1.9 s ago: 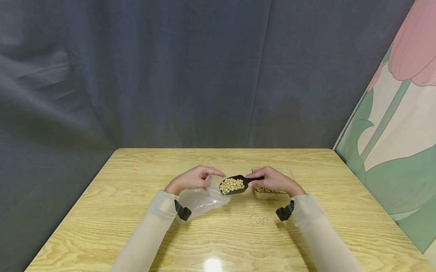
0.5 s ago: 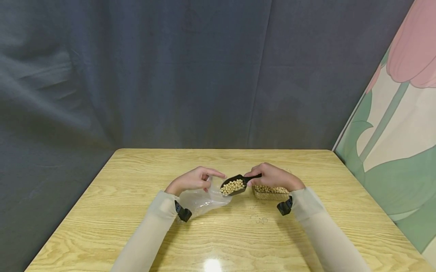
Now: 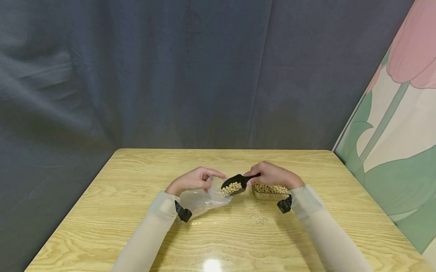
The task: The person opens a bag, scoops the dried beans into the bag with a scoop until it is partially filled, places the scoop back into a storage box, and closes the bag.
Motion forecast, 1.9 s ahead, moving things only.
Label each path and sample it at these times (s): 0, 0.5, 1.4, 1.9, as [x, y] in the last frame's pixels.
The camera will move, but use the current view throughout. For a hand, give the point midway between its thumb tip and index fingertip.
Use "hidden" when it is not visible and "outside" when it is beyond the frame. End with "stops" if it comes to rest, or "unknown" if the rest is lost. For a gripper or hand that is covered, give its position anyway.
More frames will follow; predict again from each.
black plastic scoop: [236, 185] [236, 185] [250, 176] [270, 170]
right hand: [251, 184] [250, 181] [265, 173] [284, 168]

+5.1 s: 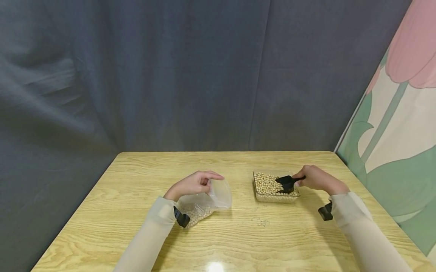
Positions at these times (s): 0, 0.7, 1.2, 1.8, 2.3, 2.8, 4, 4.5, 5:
black plastic scoop: [285, 184] [283, 184] [282, 184] [279, 183] [277, 183] [277, 183] [276, 182] stops
right hand: [298, 183] [294, 184] [293, 183] [291, 181] [289, 182] [288, 180] [291, 178] stops

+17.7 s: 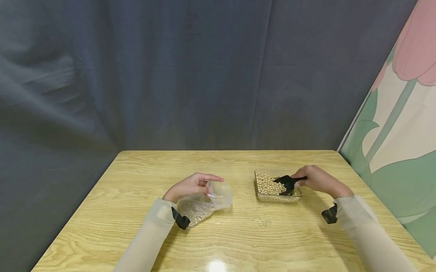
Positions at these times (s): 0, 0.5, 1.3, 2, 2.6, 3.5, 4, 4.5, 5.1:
black plastic scoop: [285, 184] [282, 183] [279, 183] [275, 184] stops
right hand: [297, 182] [294, 180] [290, 181] [285, 181] [286, 180] [287, 179] stops

